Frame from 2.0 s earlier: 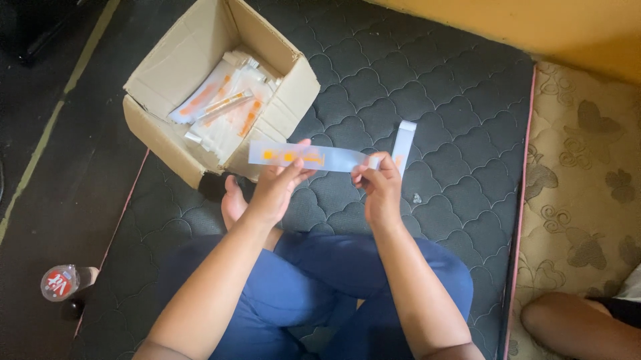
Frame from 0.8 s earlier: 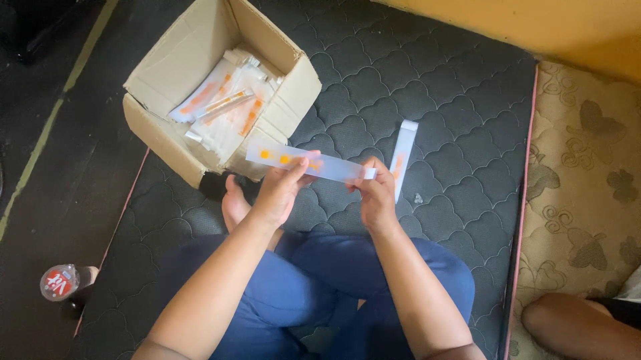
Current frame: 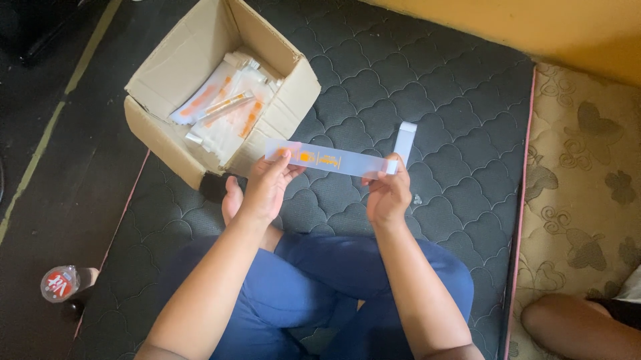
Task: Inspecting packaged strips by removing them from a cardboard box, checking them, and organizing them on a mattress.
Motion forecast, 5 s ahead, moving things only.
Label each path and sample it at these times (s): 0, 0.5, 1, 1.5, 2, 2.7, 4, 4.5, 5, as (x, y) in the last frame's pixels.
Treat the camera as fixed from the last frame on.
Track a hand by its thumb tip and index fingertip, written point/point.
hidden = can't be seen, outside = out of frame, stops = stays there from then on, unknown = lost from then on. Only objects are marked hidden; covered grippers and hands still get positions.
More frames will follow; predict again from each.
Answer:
translucent strip packet with orange print: (332, 160) (332, 159) (335, 160) (343, 166) (362, 185) (363, 182) (341, 166) (340, 164) (333, 160)
left hand: (289, 149)/(297, 151) (284, 150)/(292, 143) (280, 151)/(289, 139) (290, 158)/(301, 148) (322, 177)/(329, 173) (319, 172)/(326, 169) (290, 156)/(299, 153) (287, 153)/(296, 151) (281, 151)/(290, 148)
right hand: (379, 180)/(384, 174) (380, 177)/(384, 170) (382, 171)/(380, 160) (345, 173)/(345, 156) (323, 182)/(325, 160) (332, 176)/(333, 163) (357, 166)/(353, 155) (361, 164)/(359, 153) (368, 162)/(367, 150)

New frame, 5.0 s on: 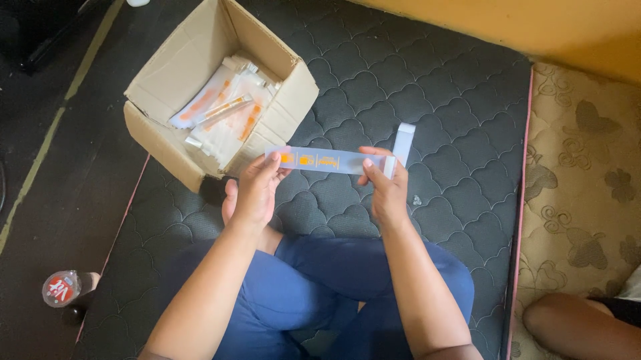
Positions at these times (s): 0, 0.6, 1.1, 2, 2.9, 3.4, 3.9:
left hand: (278, 152)/(288, 149) (279, 156)/(285, 150) (282, 162)/(284, 156) (274, 169)/(278, 162) (277, 168)/(262, 157) (286, 170)/(288, 142) (242, 166)/(280, 136)
right hand: (365, 162)/(365, 151) (372, 158)/(374, 145) (374, 154)/(377, 148) (396, 168)/(375, 163) (377, 165)/(379, 154) (374, 162)/(375, 155) (371, 167)/(371, 162)

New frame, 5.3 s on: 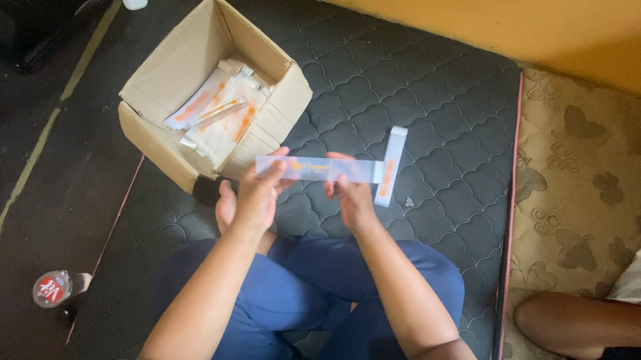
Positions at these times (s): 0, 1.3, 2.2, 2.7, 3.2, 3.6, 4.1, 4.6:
translucent strip packet with orange print: (319, 169) (333, 176) (333, 168) (334, 181) (334, 174) (342, 176) (339, 174) (337, 181)
left hand: (284, 163)/(284, 149) (297, 172)/(293, 163) (307, 193)/(302, 179) (334, 217)/(336, 209) (334, 197)/(345, 187) (348, 151)/(363, 157) (345, 167)/(358, 169) (339, 199)/(349, 199)
right hand: (340, 174)/(330, 156) (331, 175)/(328, 163) (371, 138)/(370, 134) (339, 138)/(343, 128) (343, 131)/(347, 125) (354, 132)/(359, 127) (347, 134)/(354, 129) (345, 136)/(352, 130)

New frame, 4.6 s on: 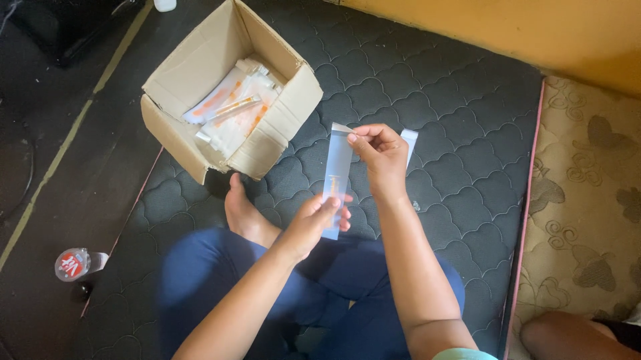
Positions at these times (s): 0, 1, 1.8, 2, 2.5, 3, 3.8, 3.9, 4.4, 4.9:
translucent strip packet with orange print: (337, 180) (332, 157) (341, 176) (341, 178) (344, 186) (381, 186) (401, 169) stops
left hand: (338, 198)/(349, 199) (336, 199)/(346, 204) (341, 215)/(353, 217) (342, 217)/(354, 220) (344, 224)/(356, 227) (364, 216)/(367, 213) (385, 199)/(385, 195) (380, 197)/(381, 193) (394, 207)/(381, 184) (402, 213)/(390, 183)
right hand: (347, 136)/(355, 131) (326, 189)/(325, 161) (336, 173)/(340, 148) (342, 165)/(346, 142) (347, 159)/(351, 138) (401, 153)/(401, 136) (418, 143)/(425, 137) (415, 144)/(422, 140) stops

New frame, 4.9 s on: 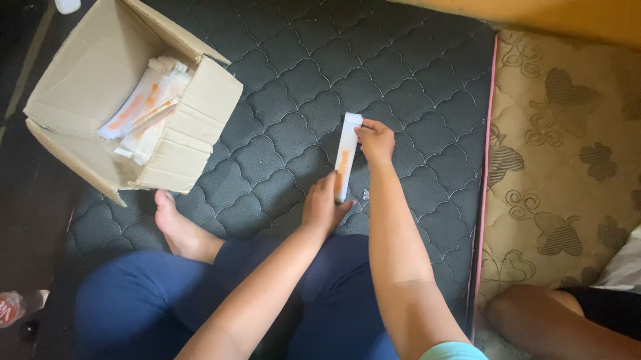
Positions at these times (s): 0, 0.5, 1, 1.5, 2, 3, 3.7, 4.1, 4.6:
translucent strip packet with orange print: (184, 125) (184, 125) (184, 125) (184, 125) (184, 125) (190, 133) (190, 132) (168, 122) (120, 130)
left hand: (351, 203)/(336, 172) (292, 214)/(266, 180) (130, 188)/(87, 164) (140, 132)/(122, 119) (179, 172)/(170, 154) (184, 171)/(182, 169) (176, 173)/(179, 171) (150, 144)/(156, 143) (91, 157)/(94, 153)
right hand: (357, 132)/(364, 124) (326, 133)/(341, 111) (214, 181)/(212, 152) (124, 142)/(113, 129) (209, 124)/(200, 120) (216, 124)/(217, 127) (211, 117)/(215, 116) (176, 105)/(174, 100) (139, 117)/(133, 115)

